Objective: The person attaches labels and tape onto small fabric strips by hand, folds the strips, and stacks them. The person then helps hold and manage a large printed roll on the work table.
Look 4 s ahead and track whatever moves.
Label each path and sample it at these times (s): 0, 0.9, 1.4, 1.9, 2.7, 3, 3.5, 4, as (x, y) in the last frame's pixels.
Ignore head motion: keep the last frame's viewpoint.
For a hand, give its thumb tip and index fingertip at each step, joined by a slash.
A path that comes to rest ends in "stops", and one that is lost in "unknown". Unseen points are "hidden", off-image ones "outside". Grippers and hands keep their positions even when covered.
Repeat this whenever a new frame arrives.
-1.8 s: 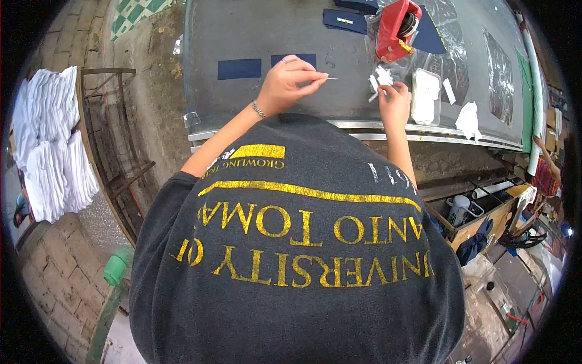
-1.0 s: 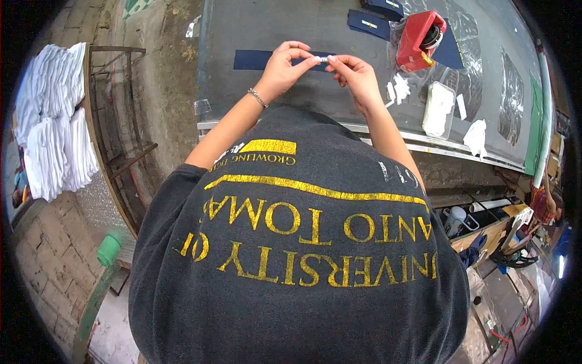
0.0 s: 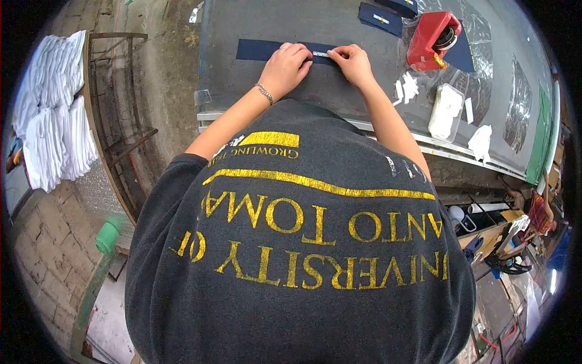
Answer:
right hand: (328, 53)/(332, 53) (336, 67)/(335, 58) (333, 71)/(332, 56) (333, 71)/(332, 56) (333, 72)/(332, 56) (333, 72)/(332, 56) (433, 61)/(436, 62) (442, 57)/(440, 60)

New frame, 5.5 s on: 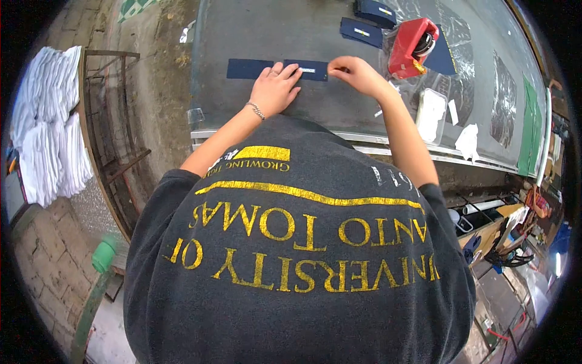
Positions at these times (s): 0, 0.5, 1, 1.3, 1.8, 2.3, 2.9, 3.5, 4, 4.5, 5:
navy fabric strip: (306, 70) (306, 70) (306, 70) (306, 70) (308, 71) (361, 30) stops
navy fabric strip: (249, 69) (249, 69) (249, 69) (249, 69) (249, 69) (249, 69) (295, 55) (306, 70) stops
small white label: (307, 70) (307, 71) (308, 71) (308, 70) (308, 70) (361, 30) stops
left hand: (296, 89)/(298, 71) (297, 88)/(299, 70) (296, 89)/(299, 70) (296, 88)/(300, 70) (297, 86)/(300, 70) (248, 65)/(229, 50) (295, 60)/(287, 52) (289, 69)/(285, 64) (288, 68)/(285, 60) (284, 70)/(284, 57) (285, 71)/(283, 59)
right hand: (332, 69)/(331, 67) (310, 67)/(308, 65) (307, 74)/(309, 66) (310, 69)/(303, 41) (321, 71)/(326, 63) (370, 30)/(378, 22) (299, 64)/(301, 47) (323, 75)/(330, 64) (326, 76)/(330, 62) stops

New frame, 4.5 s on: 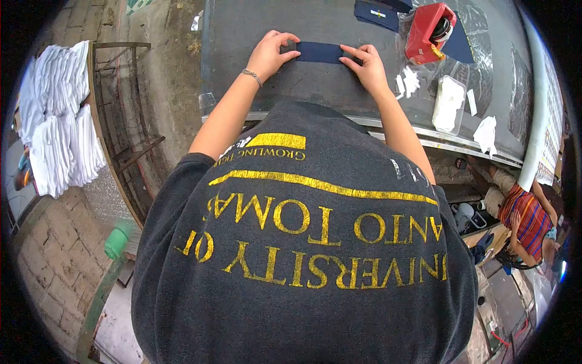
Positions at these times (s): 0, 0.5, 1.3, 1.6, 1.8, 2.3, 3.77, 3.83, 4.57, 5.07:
small white label: hidden hidden (397, 98) (395, 98) (395, 93) (336, 68) (320, 53) stops
left hand: (297, 53)/(297, 40) (298, 54)/(296, 42) (305, 52)/(299, 38) (322, 65)/(319, 52) (333, 72)/(331, 68) (330, 58)/(331, 62) (311, 70)/(314, 52) stops
right hand: (342, 61)/(343, 46) (342, 61)/(343, 46) (398, 99)/(406, 98) (396, 97)/(404, 94) (395, 98)/(400, 100) (350, 76)/(350, 70) (325, 53)/(331, 53) (325, 53)/(331, 53) (336, 68)/(330, 55) (337, 69)/(330, 55)

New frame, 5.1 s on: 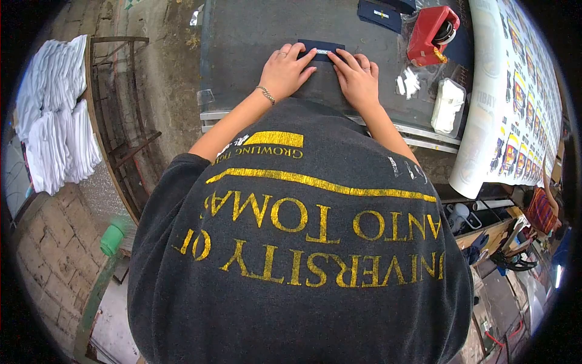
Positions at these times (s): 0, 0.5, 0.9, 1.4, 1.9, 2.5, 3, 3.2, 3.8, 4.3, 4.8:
right hand: (338, 68)/(332, 54) (338, 69)/(331, 54) (338, 69)/(331, 54) (339, 69)/(332, 54) (339, 70)/(331, 54) (339, 69)/(332, 53) (340, 69)/(333, 52) (340, 69)/(333, 53) (444, 52)/(443, 54) (435, 57)/(432, 58) (433, 62)/(432, 62)

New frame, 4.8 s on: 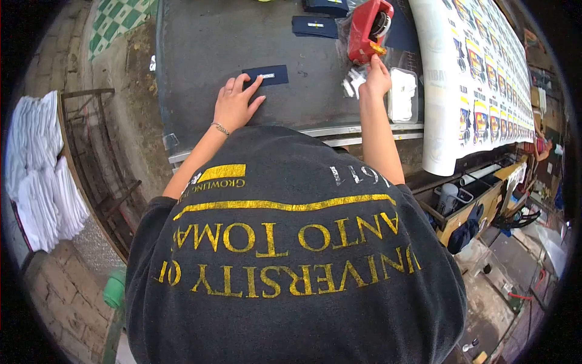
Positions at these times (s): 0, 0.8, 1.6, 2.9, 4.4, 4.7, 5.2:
navy fabric strip: (266, 76) (266, 76) (266, 76) (315, 24) hidden hidden hidden
small white label: (267, 76) (265, 77) (265, 77) (316, 24) hidden hidden hidden
left hand: (260, 99)/(261, 78) (260, 97)/(259, 78) (259, 97)/(259, 78) (253, 75)/(243, 56) (298, 39)/(303, 13) (298, 36)/(306, 11) (297, 36)/(304, 16)
right hand: (374, 56)/(374, 57) (267, 71)/(267, 72) (270, 72)/(254, 46) (326, 26)/(341, 17) (322, 36)/(324, 26) (323, 36)/(325, 19) (325, 36)/(322, 25)

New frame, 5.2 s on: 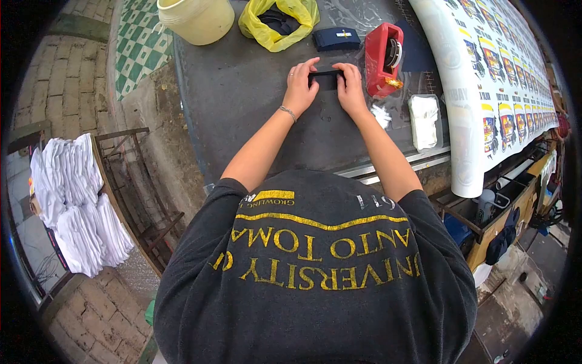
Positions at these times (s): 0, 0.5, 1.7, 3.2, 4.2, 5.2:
stack of labeled navy strips: (326, 75) (330, 65) stops
bunch of plain navy strips: hidden hidden (279, 19) outside (226, 114) (215, 142)
left hand: (314, 80)/(317, 59) (319, 69)/(309, 54) (262, 15)/(267, 9) outside (219, 112)/(200, 104) (275, 139)/(271, 140)
right hand: (341, 76)/(336, 66) (346, 67)/(352, 59) (317, 124)/(315, 108) (317, 129)/(321, 117) (315, 129)/(317, 118) (282, 147)/(282, 138)

